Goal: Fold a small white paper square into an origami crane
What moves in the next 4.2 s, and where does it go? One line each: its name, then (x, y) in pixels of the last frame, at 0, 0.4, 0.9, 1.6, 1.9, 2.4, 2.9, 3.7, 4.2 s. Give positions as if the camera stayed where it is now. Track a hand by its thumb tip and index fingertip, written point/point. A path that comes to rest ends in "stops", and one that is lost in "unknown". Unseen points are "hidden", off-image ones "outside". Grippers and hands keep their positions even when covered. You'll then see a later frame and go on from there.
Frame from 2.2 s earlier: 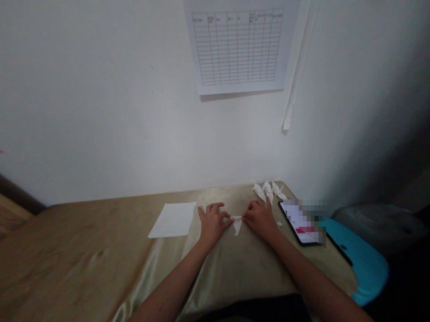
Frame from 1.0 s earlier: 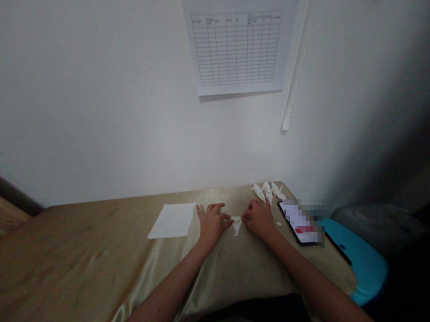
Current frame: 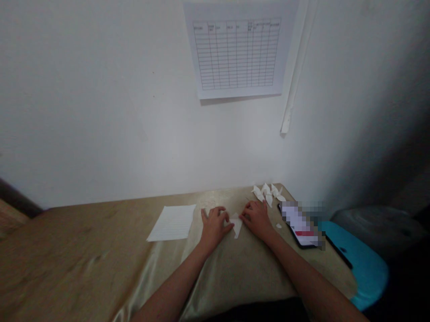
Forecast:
left hand: (231, 225)/(228, 222) (232, 226)/(234, 218) (233, 225)/(234, 218) (230, 224)/(232, 217) (230, 224)/(232, 217) (232, 227)/(232, 218) (233, 228)/(234, 227) (234, 230)/(234, 229) (232, 223)/(233, 222)
right hand: (241, 216)/(242, 217) (241, 214)/(241, 213) (243, 222)/(234, 217) (244, 223)/(234, 218) (244, 224)/(236, 219) (245, 223)/(238, 222) (245, 226)/(240, 225) (242, 232)/(240, 228) (242, 227)/(239, 222)

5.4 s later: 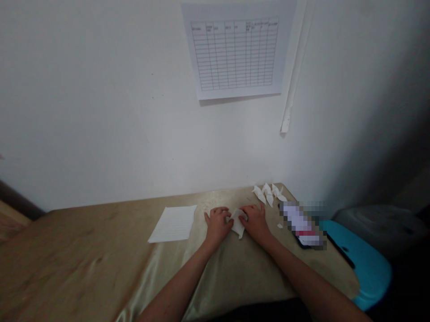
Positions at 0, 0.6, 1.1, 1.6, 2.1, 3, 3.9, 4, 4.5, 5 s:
left hand: (231, 221)/(232, 218) (231, 220)/(232, 217) (231, 222)/(233, 217) (232, 221)/(232, 217) (230, 221)/(232, 216) (233, 228)/(231, 215) (237, 234)/(231, 214) stops
right hand: (241, 216)/(239, 212) (244, 217)/(239, 210) (245, 220)/(239, 213) (244, 218)/(239, 212) (245, 220)/(239, 212) (244, 225)/(240, 214) (242, 222)/(238, 213) (242, 221)/(238, 212) (242, 221)/(243, 219) (243, 219)/(243, 220)

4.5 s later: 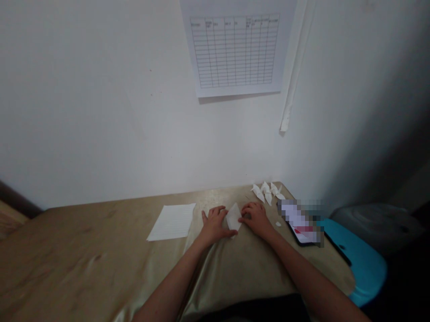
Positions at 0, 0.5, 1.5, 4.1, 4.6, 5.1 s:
partly folded white origami paper: (233, 218) (234, 219) (231, 227) (229, 227) stops
left hand: (236, 234)/(229, 213) (236, 234)/(230, 213) (233, 217)/(232, 218) unknown

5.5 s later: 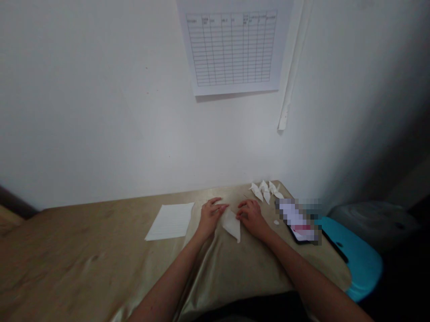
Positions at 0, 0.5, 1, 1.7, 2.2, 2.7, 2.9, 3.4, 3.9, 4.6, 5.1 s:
partly folded white origami paper: (231, 224) (234, 220) (233, 219) (232, 222) (233, 220) (227, 214) (229, 214) (231, 214) stops
left hand: (224, 207)/(227, 205) (227, 222)/(228, 217) (227, 220)/(227, 218) (228, 222)/(226, 221) (227, 220)/(225, 220) (224, 217)/(222, 211) (224, 218)/(225, 215) (230, 222)/(234, 213) (232, 221)/(234, 212) (232, 216)/(233, 207) (229, 215)/(232, 204)

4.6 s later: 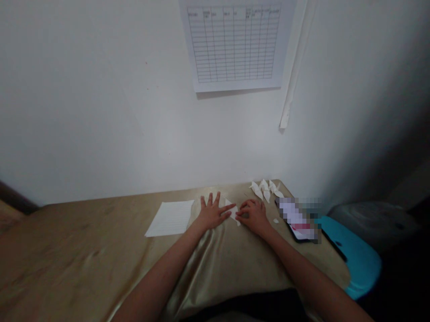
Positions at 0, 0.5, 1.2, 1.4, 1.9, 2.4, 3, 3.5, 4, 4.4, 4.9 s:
left hand: (232, 214)/(233, 205) (229, 212)/(232, 202) (218, 216)/(218, 215) (217, 214)/(218, 213) (216, 217)/(218, 217) (212, 210)/(215, 205) (218, 228)/(222, 215) (213, 223)/(213, 213) (220, 223)/(225, 209) (222, 225)/(225, 211) (233, 221)/(235, 208)

